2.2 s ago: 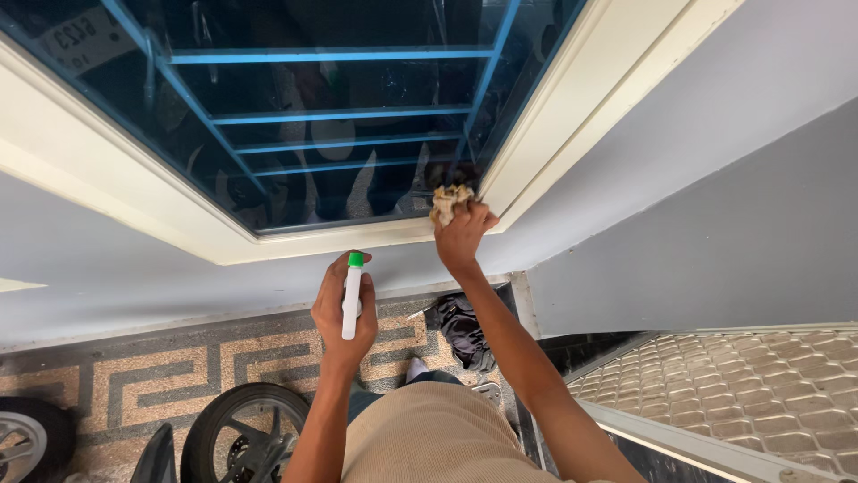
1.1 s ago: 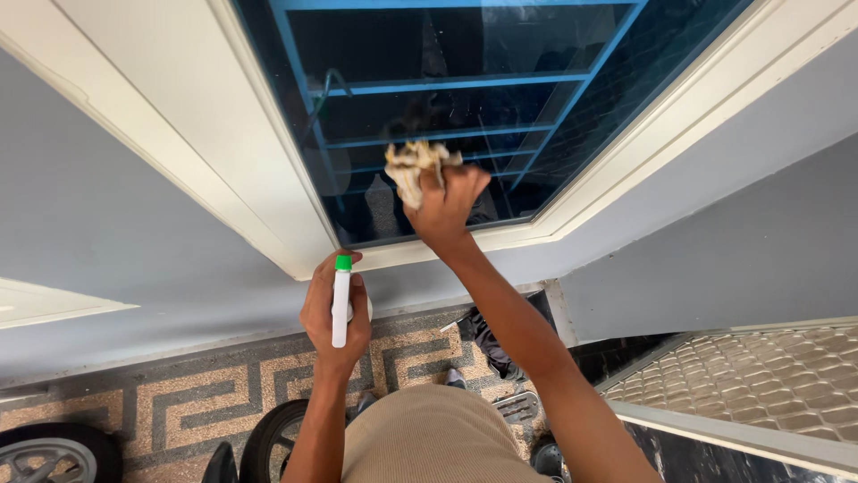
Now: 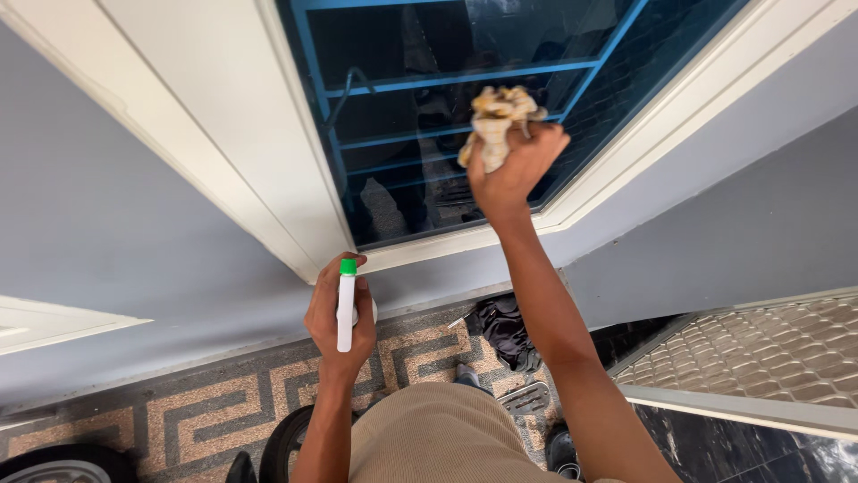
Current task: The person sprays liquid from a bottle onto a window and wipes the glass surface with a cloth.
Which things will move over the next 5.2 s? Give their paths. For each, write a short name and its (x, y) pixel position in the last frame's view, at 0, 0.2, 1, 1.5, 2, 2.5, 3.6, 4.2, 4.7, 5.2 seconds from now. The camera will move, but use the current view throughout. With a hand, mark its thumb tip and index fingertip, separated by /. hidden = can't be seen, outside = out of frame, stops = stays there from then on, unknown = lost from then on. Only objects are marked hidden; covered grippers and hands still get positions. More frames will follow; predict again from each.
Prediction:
white spray bottle with green nozzle: (347, 305) (379, 297) (520, 284) (503, 287) (422, 319) (355, 315) (431, 313) (507, 290) (489, 302) (400, 321)
beige checked cloth: (499, 121) (525, 148) (563, 211) (571, 191) (471, 58) (471, 163) (481, 120) (674, 16) (550, 170) (538, 25)
left hand: (360, 279)/(356, 258) (390, 273)/(388, 253) (528, 262)/(528, 241) (513, 265)/(509, 246) (433, 291)/(426, 269) (370, 289)/(365, 268) (444, 289)/(438, 267) (513, 265)/(511, 250) (496, 276)/(491, 258) (410, 291)/(404, 270)
right hand: (482, 135)/(506, 127) (511, 154)/(530, 150) (560, 213)/(569, 212) (565, 194)/(578, 194) (449, 83)/(489, 61) (458, 172)/(486, 158) (470, 144)/(494, 123) (648, 27)/outside (536, 180)/(559, 169) (506, 41)/(545, 22)

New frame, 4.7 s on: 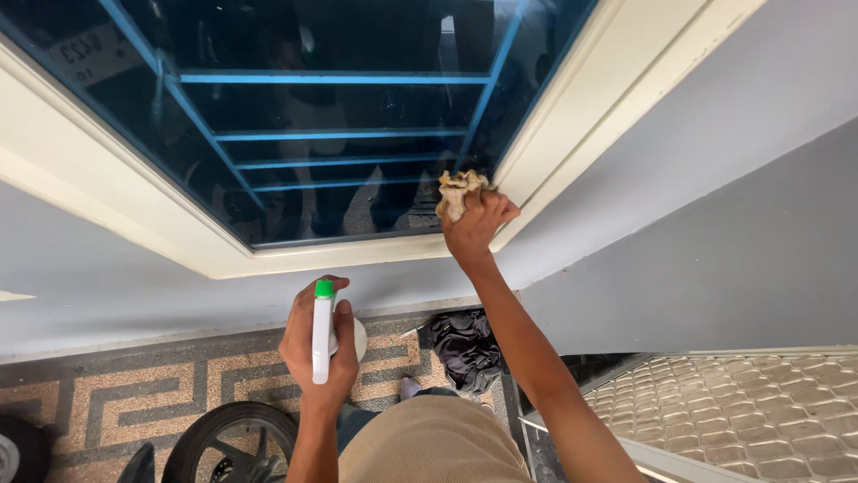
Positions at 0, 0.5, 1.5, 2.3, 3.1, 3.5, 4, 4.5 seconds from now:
white spray bottle with green nozzle: (324, 331) (203, 342) (122, 319) (290, 287) (261, 312) (199, 316) (95, 322) (74, 332)
beige checked cloth: (460, 192) (352, 28) (121, 52) (473, 113) (280, 174) (409, 194) (206, 171) (197, 120)
left hand: (343, 303)/(336, 283) (229, 309)/(218, 285) (153, 288)/(139, 263) (313, 263)/(309, 239) (281, 282)/(272, 259) (223, 285)/(213, 262) (128, 290)/(114, 267) (107, 299)/(93, 276)
right hand: (445, 201)/(467, 192) (322, 42)/(355, 25) (138, 104)/(136, 63) (454, 135)/(498, 122) (289, 187)/(294, 177) (400, 197)/(423, 193) (193, 195)/(210, 179) (186, 144)/(204, 131)

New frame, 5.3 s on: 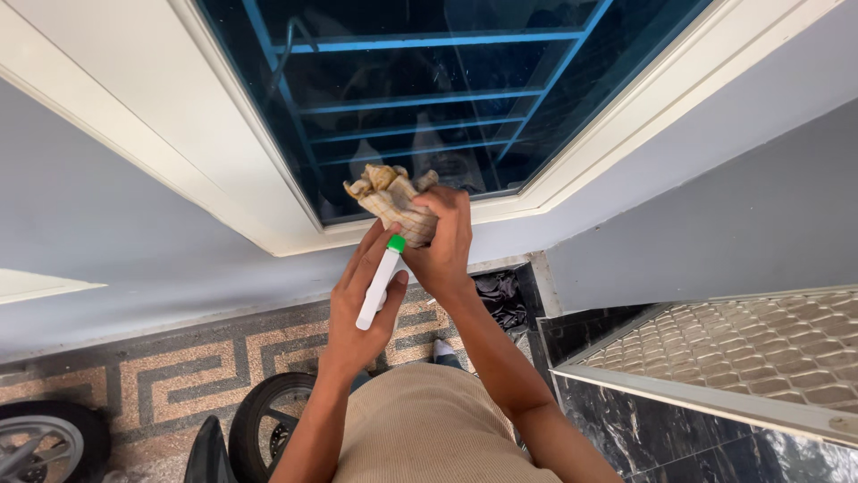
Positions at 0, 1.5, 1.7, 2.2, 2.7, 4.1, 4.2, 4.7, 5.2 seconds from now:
white spray bottle with green nozzle: (379, 283) (379, 277) (379, 273) (396, 279) (462, 270) (567, 246) (579, 247) (660, 233) (673, 224)
beige checked cloth: (391, 201) (389, 206) (385, 203) (392, 196) (328, 130) (432, 111) (492, 72) (585, 116) (685, 9)
left hand: (402, 272)/(395, 229) (400, 259)/(382, 215) (405, 256)/(377, 216) (447, 323)/(372, 208) (369, 170)/(318, 140) (429, 145)/(439, 111) (475, 117)/(497, 78) (571, 145)/(589, 120) (650, 58)/(696, 9)
right hand: (389, 224)/(416, 197) (406, 313)/(450, 217) (398, 318)/(433, 227) (391, 324)/(443, 242) (447, 280)/(447, 270) (543, 237)/(544, 206) (556, 236)/(559, 206) (636, 223)/(638, 196) (652, 216)/(652, 188)

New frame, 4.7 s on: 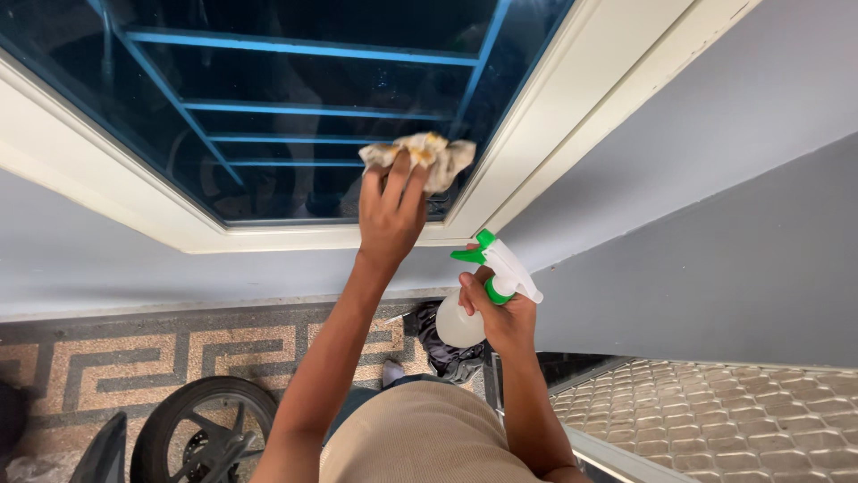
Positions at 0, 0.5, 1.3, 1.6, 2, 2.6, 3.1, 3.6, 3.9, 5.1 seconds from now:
white spray bottle with green nozzle: (485, 291) (503, 283) (455, 276) (402, 268) (381, 256) (415, 268) (370, 276) (329, 286) (349, 292) (498, 285)
beige checked cloth: (422, 158) (476, 63) (397, 14) outside (212, 102) (409, 47) outside (88, 44) outside (502, 5)
left hand: (412, 186)/(421, 163) (456, 109)/(479, 65) (382, 76)/(392, 13) (70, 56)/outside (229, 139)/(203, 97) (397, 95)/(418, 50) (37, 49)/outside (108, 102)/(70, 41) (182, 45)/outside (444, 46)/outside
right hand: (463, 277)/(470, 249) (482, 271)/(489, 242) (434, 264)/(440, 236) (381, 256)/(386, 224) (367, 239)/(376, 212) (400, 247)/(407, 220) (346, 259)/(349, 233) (309, 267)/(313, 238) (329, 269)/(330, 244) (485, 260)/(479, 242)

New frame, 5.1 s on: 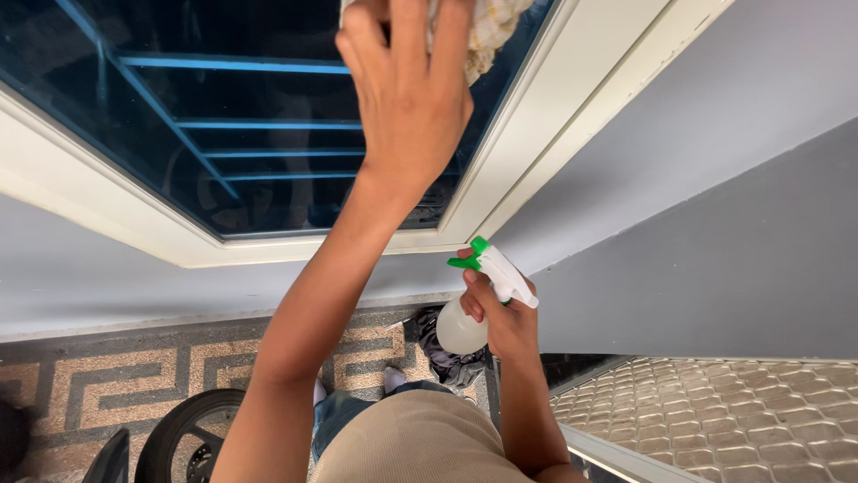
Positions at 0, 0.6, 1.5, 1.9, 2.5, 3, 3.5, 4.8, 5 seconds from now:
white spray bottle with green nozzle: (483, 297) (514, 293) (517, 295) (504, 296) (470, 293) (409, 301) (348, 313) (278, 304) (276, 303)
beige checked cloth: (469, 30) (436, 203) (443, 189) (399, 204) (383, 215) (265, 147) (288, 222) (126, 162) (187, 208)
left hand: (416, 68)/(450, 1) (431, 219)/(436, 205) (437, 203)/(444, 190) (400, 222)/(402, 202) (380, 230)/(383, 214) (273, 184)/(265, 151) (289, 244)/(285, 222) (142, 205)/(118, 168) (198, 229)/(176, 208)
right hand: (468, 272)/(463, 255) (507, 269)/(502, 251) (507, 271)/(501, 254) (495, 273)/(491, 257) (459, 270)/(454, 254) (399, 277)/(396, 260) (333, 289)/(330, 271) (268, 279)/(272, 253) (266, 276)/(267, 257)

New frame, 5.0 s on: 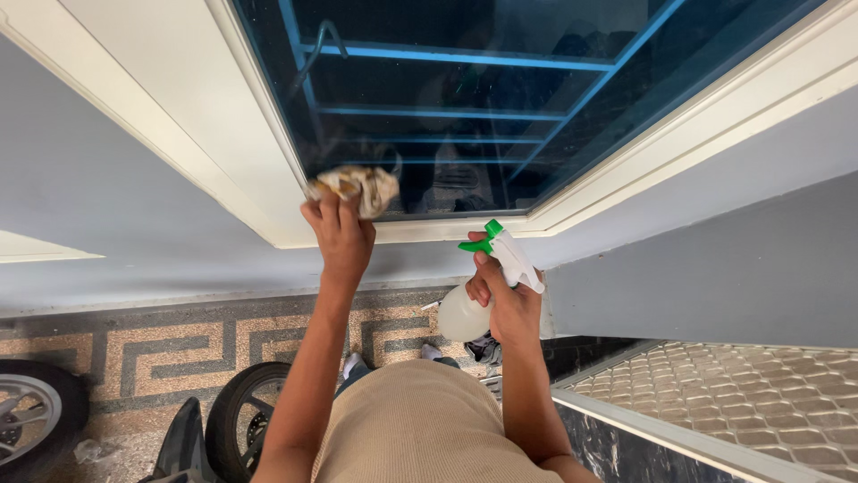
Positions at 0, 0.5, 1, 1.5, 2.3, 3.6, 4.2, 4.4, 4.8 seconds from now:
white spray bottle with green nozzle: (487, 280) (498, 281) (556, 284) (624, 289) (645, 283) (568, 287) (590, 265) (565, 265) (522, 268)
beige checked cloth: (358, 189) (420, 209) (390, 212) (496, 191) (612, 109) outside outside outside outside
left hand: (361, 209)/(355, 189) (413, 226)/(422, 212) (388, 234)/(390, 212) (487, 209)/(500, 190) (588, 143)/(623, 115) (660, 31)/outside (565, 28)/outside (453, 13)/outside (320, 13)/outside
right hand: (479, 256)/(474, 238) (493, 255)/(486, 240) (550, 260)/(542, 244) (619, 265)/(608, 249) (634, 258)/(618, 245) (564, 257)/(553, 245) (591, 235)/(580, 221) (566, 235)/(554, 221) (520, 236)/(511, 221)

